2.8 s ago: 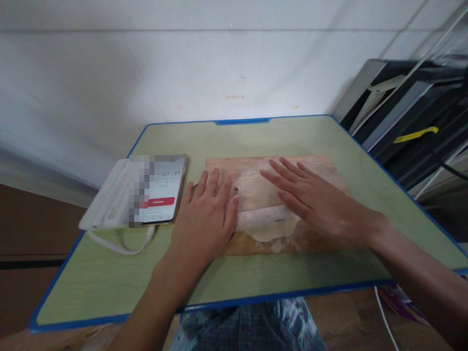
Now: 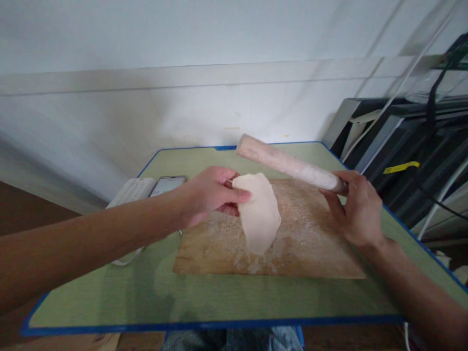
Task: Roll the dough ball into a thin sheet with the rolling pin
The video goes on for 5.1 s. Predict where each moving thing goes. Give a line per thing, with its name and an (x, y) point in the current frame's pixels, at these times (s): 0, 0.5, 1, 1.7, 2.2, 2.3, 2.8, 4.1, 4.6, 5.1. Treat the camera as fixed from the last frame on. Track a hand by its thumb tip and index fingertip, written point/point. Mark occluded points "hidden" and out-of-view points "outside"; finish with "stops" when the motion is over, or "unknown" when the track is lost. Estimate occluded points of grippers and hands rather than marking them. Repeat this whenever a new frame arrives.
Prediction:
wooden rolling pin: (296, 169) (300, 161) (263, 199) (266, 197) (264, 205) (265, 206) (266, 216) (268, 233) (264, 226) (265, 209)
left hand: (254, 197)/(257, 193) (236, 210)/(241, 206) (231, 175)/(233, 166) (253, 183)/(256, 171) (253, 188)/(256, 176) (253, 190)/(255, 179) (248, 196)/(254, 185) (236, 233)/(247, 214) (240, 225)/(246, 205) (240, 186)/(245, 177)
right hand: (321, 190)/(325, 175) (323, 188)/(328, 174) (291, 207)/(291, 199) (294, 197)/(292, 194) (292, 222)/(291, 201) (292, 227)/(292, 204) (293, 250)/(295, 217) (298, 290)/(289, 253) (290, 226)/(284, 203) (281, 196)/(273, 185)

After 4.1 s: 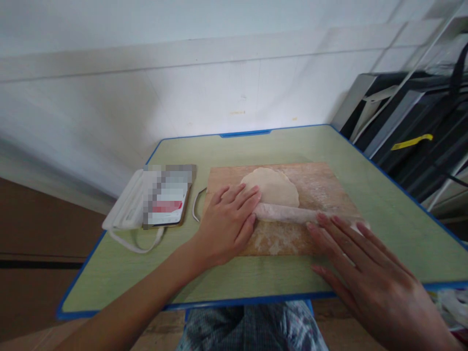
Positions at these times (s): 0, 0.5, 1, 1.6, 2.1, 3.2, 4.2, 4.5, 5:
wooden rolling pin: (287, 214) (280, 209) (278, 193) (277, 205) (282, 219) (279, 217) (279, 195) (282, 215) (278, 197)
left hand: (254, 216)/(261, 198) (258, 208)/(260, 190) (252, 171)/(255, 162) (255, 195)/(263, 179) (252, 226)/(264, 195) (259, 214)/(264, 192) (264, 173)/(259, 159) (276, 223)/(270, 186) (266, 177)/(258, 160)
right hand: (321, 265)/(310, 232) (308, 207)/(299, 185) (294, 179)/(284, 169) (301, 208)/(289, 179) (306, 242)/(295, 201) (297, 231)/(288, 191) (289, 166)/(286, 153) (298, 211)/(288, 178) (288, 169)/(285, 155)

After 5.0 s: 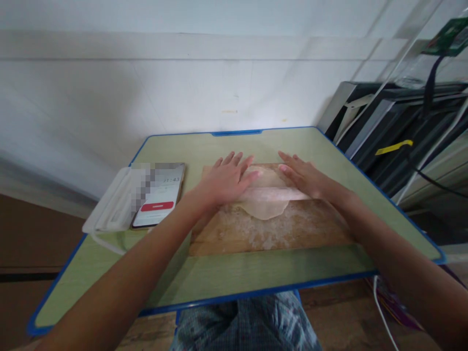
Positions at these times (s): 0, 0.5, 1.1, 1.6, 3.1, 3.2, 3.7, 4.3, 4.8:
wooden rolling pin: (271, 195) (271, 201) (273, 213) (272, 199) (268, 204) (271, 213) (266, 227) (269, 238) (268, 235)
left hand: (259, 175)/(251, 159) (267, 198)/(257, 171) (278, 235)/(261, 189) (260, 168)/(255, 160) (258, 173)/(252, 157) (257, 193)/(250, 169) (238, 227)/(243, 192) (247, 164)/(245, 169) (253, 174)/(250, 163)
right hand: (280, 168)/(276, 155) (282, 187)/(275, 167) (289, 204)/(279, 179) (280, 192)/(276, 169) (280, 209)/(276, 179) (275, 227)/(274, 184) (285, 236)/(275, 221) (293, 235)/(278, 223) (290, 235)/(277, 222)

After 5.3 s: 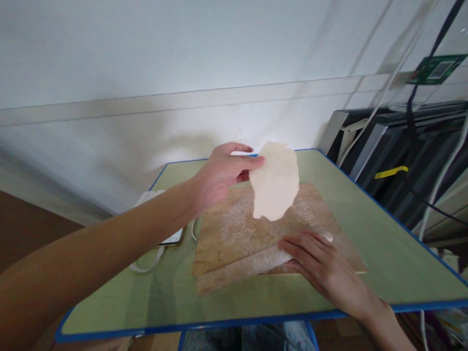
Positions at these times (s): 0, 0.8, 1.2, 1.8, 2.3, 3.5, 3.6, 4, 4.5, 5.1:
wooden rolling pin: (266, 260) (261, 230) (257, 204) (259, 216) (260, 205) (263, 209) (262, 215) (266, 206) (266, 205) (267, 211)
flat sheet of dough: (275, 180) (258, 211) stops
left hand: (263, 166)/(255, 155) (237, 246)/(238, 240) (242, 208)/(233, 209) (247, 230)/(233, 220) (244, 202)/(243, 191) (246, 208)/(248, 193) (249, 219)/(249, 195) (247, 197)/(247, 184) (249, 192)/(241, 178) (246, 198)/(244, 188)
right hand: (289, 261)/(276, 247) (283, 230)/(278, 220) (269, 202)/(258, 190) (276, 219)/(266, 196) (270, 195)/(263, 181) (272, 197)/(268, 182) (273, 207)/(267, 188) (269, 190)/(268, 177) (270, 189)/(269, 178) (273, 201)/(271, 182)

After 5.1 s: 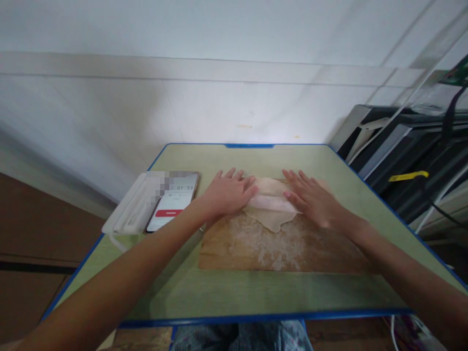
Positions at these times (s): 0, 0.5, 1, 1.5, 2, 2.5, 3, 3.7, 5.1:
wooden rolling pin: (276, 204) (276, 202) (274, 200) (273, 200) (274, 203) (274, 205) (273, 207) (273, 215) (270, 199)
left hand: (257, 188)/(252, 178) (254, 179)/(250, 169) (252, 176)/(249, 168) (252, 177)/(249, 169) (255, 183)/(252, 174) (256, 183)/(251, 172) (258, 184)/(251, 170) (261, 191)/(254, 178) (262, 197)/(252, 188)
right hand: (284, 194)/(282, 174) (281, 193)/(279, 175) (283, 187)/(281, 170) (282, 190)/(281, 171) (281, 196)/(278, 177) (281, 202)/(276, 181) (279, 205)/(277, 183) unknown

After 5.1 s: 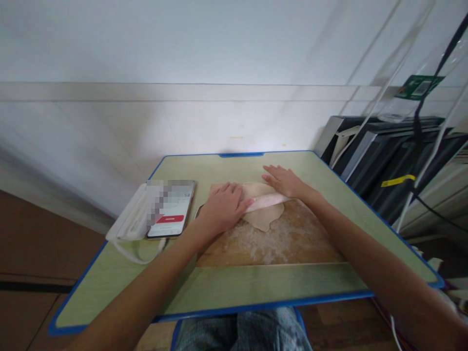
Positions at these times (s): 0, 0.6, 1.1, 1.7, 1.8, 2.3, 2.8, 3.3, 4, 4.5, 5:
wooden rolling pin: (261, 202) (261, 205) (260, 204) (262, 206) (262, 212) (262, 208) (266, 225) (264, 221) (265, 213) (262, 214) (262, 218)
left hand: (252, 199)/(244, 192) (254, 204)/(249, 190) (251, 201)/(245, 184) (258, 207)/(246, 183) (263, 223)/(246, 191) (260, 212)/(245, 190) (267, 255)/(254, 212) (229, 221)/(243, 213) (257, 179)/(248, 182) stops
right hand: (261, 176)/(261, 167) (265, 183)/(264, 172) (263, 182)/(264, 170) (265, 187)/(264, 173) (270, 194)/(266, 180) (266, 191)/(263, 176) (281, 220)/(272, 198) (291, 230)/(280, 219) (282, 231)/(272, 207) (279, 242)/(272, 209) (279, 249)/(272, 214)

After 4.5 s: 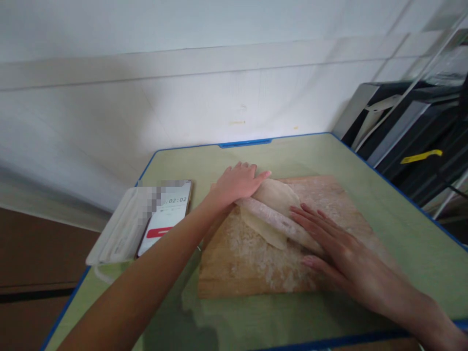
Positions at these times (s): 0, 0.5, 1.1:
wooden rolling pin: (276, 220) (276, 225) (276, 235)
left hand: (268, 174)/(255, 175) (270, 177)/(257, 174) (265, 186)/(254, 177)
right hand: (302, 259)/(291, 217) (302, 269)/(293, 225) (287, 286)/(283, 236)

